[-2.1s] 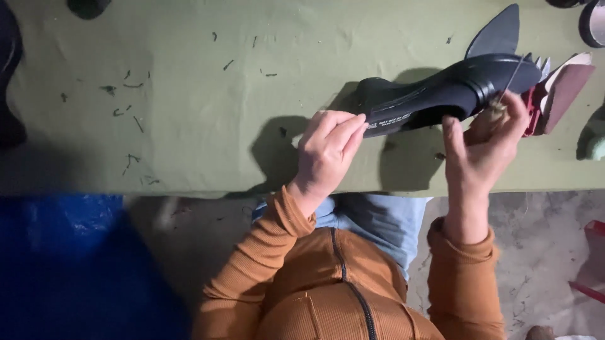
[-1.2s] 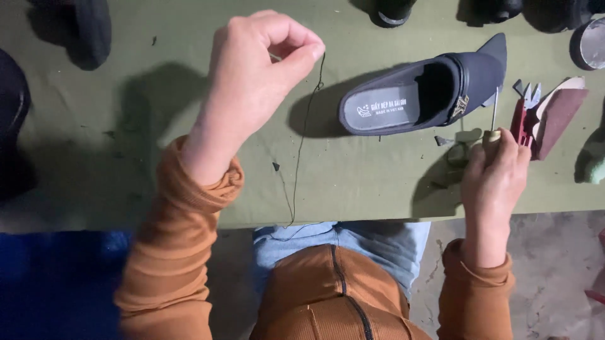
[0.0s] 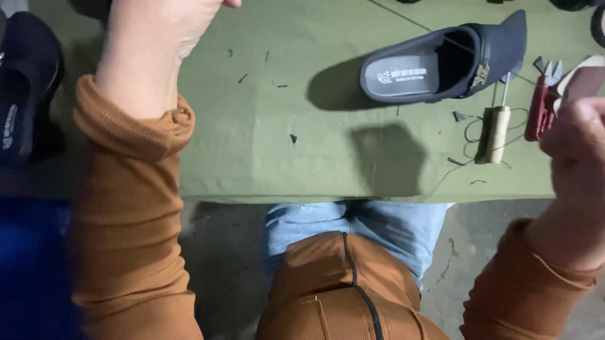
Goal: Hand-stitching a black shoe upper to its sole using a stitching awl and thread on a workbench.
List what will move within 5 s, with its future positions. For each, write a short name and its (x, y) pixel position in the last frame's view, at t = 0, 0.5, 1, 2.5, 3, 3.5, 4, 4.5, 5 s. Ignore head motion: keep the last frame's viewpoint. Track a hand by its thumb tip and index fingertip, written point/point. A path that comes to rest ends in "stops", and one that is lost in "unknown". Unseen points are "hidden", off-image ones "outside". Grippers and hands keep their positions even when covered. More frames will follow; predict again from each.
black slip-on shoe: (444, 64) (444, 64) (444, 64) (444, 64) (444, 64) (444, 64) (443, 69) (449, 84) (444, 92)
wooden-handled stitching awl: (500, 118) (500, 118) (500, 118) (547, 114) (411, 119) (436, 114) (421, 126) (393, 152) (390, 153)
long black thread: (456, 42) (441, 23) (535, 159) (487, 136) (487, 138) (495, 141) (488, 139) stops
left hand: (238, 11)/(219, 21) (162, 20)/(144, 23) (399, 123)/(399, 128) (371, 102)/(366, 108) (387, 93)/(389, 98) (366, 77)/(368, 73) (380, 83)/(375, 56) (370, 98)/(379, 74) (363, 103)/(373, 85)

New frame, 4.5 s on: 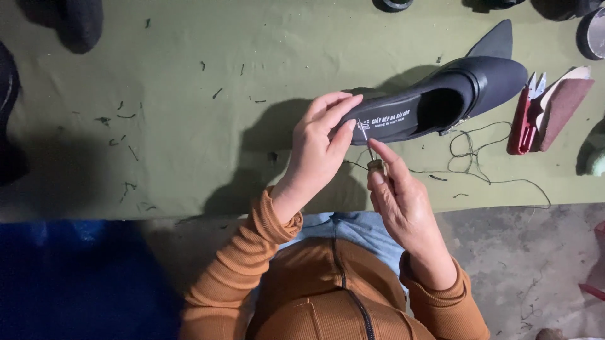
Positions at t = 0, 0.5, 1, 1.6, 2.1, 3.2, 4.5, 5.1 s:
black slip-on shoe: (433, 102) (427, 110) (430, 112) (430, 114) (431, 116) (431, 115) (434, 105) (430, 109)
wooden-handled stitching awl: (376, 168) (372, 170) (373, 174) (372, 172) (372, 175) (364, 173) (382, 132) (378, 132)
left hand: (350, 120)/(359, 96) (343, 125)/(353, 107) (343, 130)/(350, 118) (341, 124)/(346, 124) (343, 129)/(348, 125) (350, 131)/(351, 129) (344, 111)/(355, 109) (344, 110)/(349, 112)
right hand: (376, 177)/(371, 143) (372, 179)/(365, 148) (374, 185)/(366, 155) (373, 184)/(367, 152) (375, 185)/(367, 153) (365, 185)/(366, 160) (395, 162)/(386, 134) (410, 167)/(386, 138)

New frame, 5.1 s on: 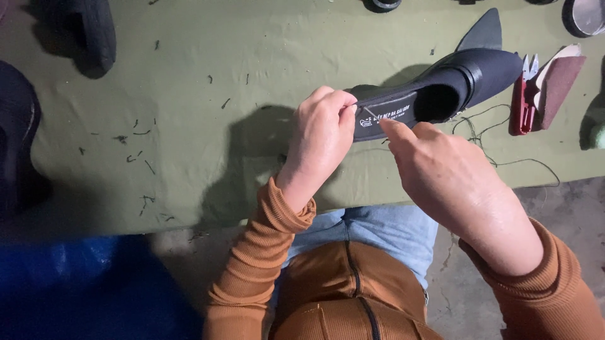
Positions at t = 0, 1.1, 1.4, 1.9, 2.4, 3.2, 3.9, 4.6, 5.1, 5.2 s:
black slip-on shoe: (430, 97) (412, 40) (425, 54) (437, 82) (436, 91) (433, 96) (431, 94) (435, 65) (439, 77) (436, 84)
wooden-handled stitching awl: (382, 124) (364, 107) (370, 123) (384, 127) (383, 129) (380, 136) (373, 127) (377, 148) (382, 151) (381, 154)
left hand: (348, 105)/(353, 107) (344, 83)/(346, 81) (358, 103)/(348, 96) (355, 112)/(352, 108) (356, 112)/(357, 107) (351, 118)/(355, 115) (352, 119)/(352, 115) (362, 114)/(361, 111) (367, 122)/(368, 117) (368, 125)/(368, 121)
right hand: (417, 150)/(391, 126) (373, 126)/(368, 103) (374, 143)/(373, 116) (395, 154)/(387, 131) (396, 156)/(390, 132) (396, 166)/(387, 141) (408, 165)/(383, 130) (383, 153)/(373, 132) (392, 152)/(378, 139) (390, 155)/(378, 142)

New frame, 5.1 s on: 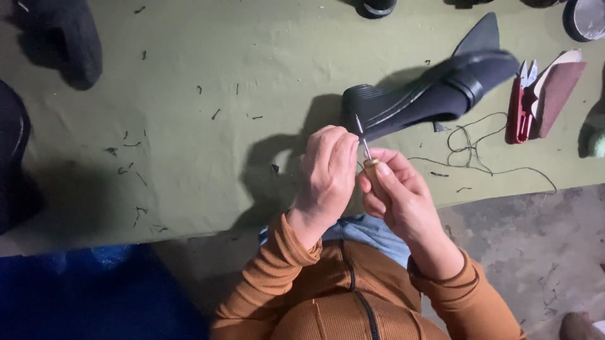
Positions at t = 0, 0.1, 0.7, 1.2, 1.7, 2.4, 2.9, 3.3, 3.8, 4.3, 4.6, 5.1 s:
black slip-on shoe: (427, 96) (424, 104) (424, 108) (424, 113) (428, 114) (426, 116) (423, 114) (421, 113) (422, 111) (422, 109) (422, 114) (413, 108)
wooden-handled stitching awl: (372, 166) (371, 170) (364, 154) (367, 158) (367, 164) (366, 166) (365, 165) (365, 164) (363, 163) (362, 159) (360, 159) (358, 143)
left hand: (355, 140)/(356, 136) (355, 144)/(356, 140) (331, 141)/(335, 133) (348, 162)/(350, 160) (323, 145)/(332, 139) (335, 106)/(327, 123) (345, 111)/(345, 123) (324, 122)/(316, 139) (323, 96)/(321, 117) (335, 129)/(338, 126) (338, 139)/(341, 133) (343, 123)/(341, 126)
right hand: (382, 168)/(368, 154) (380, 171)/(368, 157) (378, 158)/(367, 141) (378, 164)/(367, 147) (361, 175)/(365, 153) (360, 174)/(359, 154) (360, 173)/(358, 152) (358, 170)/(358, 150) (359, 171)/(358, 150) (364, 165)/(361, 143) (361, 167)/(357, 143) (358, 156)/(356, 130)

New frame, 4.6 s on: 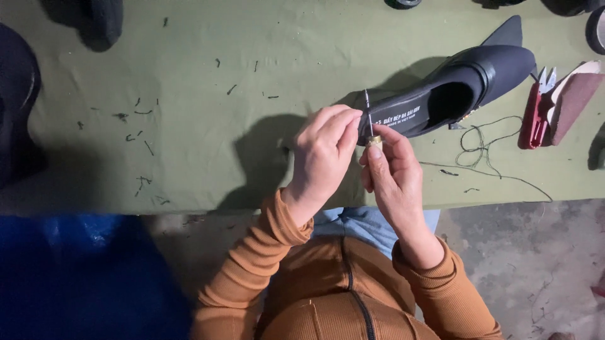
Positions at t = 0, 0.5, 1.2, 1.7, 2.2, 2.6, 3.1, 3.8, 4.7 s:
black slip-on shoe: (444, 97) (436, 91) (444, 102) (441, 101) (442, 95) (453, 101) (454, 94) stops
wooden-handled stitching awl: (374, 143) (374, 125) (386, 158) (390, 146) (385, 151) (385, 143) (393, 152) (401, 158) (412, 174)
long black thread: (482, 152) (481, 156) (480, 157) (477, 155) (479, 151) (482, 150) (482, 146) (479, 146) (419, 154)
left hand: (355, 118)/(359, 112) (363, 102)/(361, 104) (365, 116)/(364, 118) (364, 116)/(364, 116) (367, 106)/(365, 110) (370, 95)/(369, 95) (373, 88)/(377, 72) (372, 89)/(380, 79) (373, 85)/(383, 80)
right hand: (375, 150)/(373, 127) (373, 138)/(373, 112) (397, 165)/(378, 146) (393, 162)/(395, 137) (399, 160)/(378, 142) (393, 151)/(379, 136) (392, 155)/(389, 141) (395, 168)/(403, 147) (415, 180)/(415, 156)

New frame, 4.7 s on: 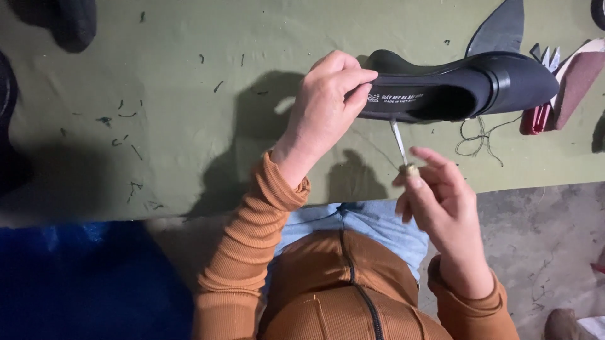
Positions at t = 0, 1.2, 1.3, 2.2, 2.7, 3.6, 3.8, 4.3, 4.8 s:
black slip-on shoe: (454, 89) (454, 79) (452, 79) (458, 69) (447, 69) (449, 64) (451, 65) stops
wooden-handled stitching awl: (408, 172) (442, 153) (455, 155) (514, 105) stops
long black thread: (416, 149) (408, 154) (408, 154) (410, 141) (395, 117) (428, 132) (428, 135) (422, 142) (418, 148)
left hand: (364, 80)/(375, 75) (375, 58)/(382, 57) (374, 56)/(382, 57) (374, 52)/(375, 56) (370, 59)/(370, 57) (365, 59)/(371, 46) (366, 60)/(373, 47) stops
right hand: (412, 179)/(411, 153) (444, 168)/(443, 137) (453, 175)/(457, 143) (518, 136)/(538, 111) (388, 92)/(398, 88) (428, 136)/(437, 143) (430, 144)/(439, 153) (424, 156)/(433, 162) (423, 164)/(433, 172)

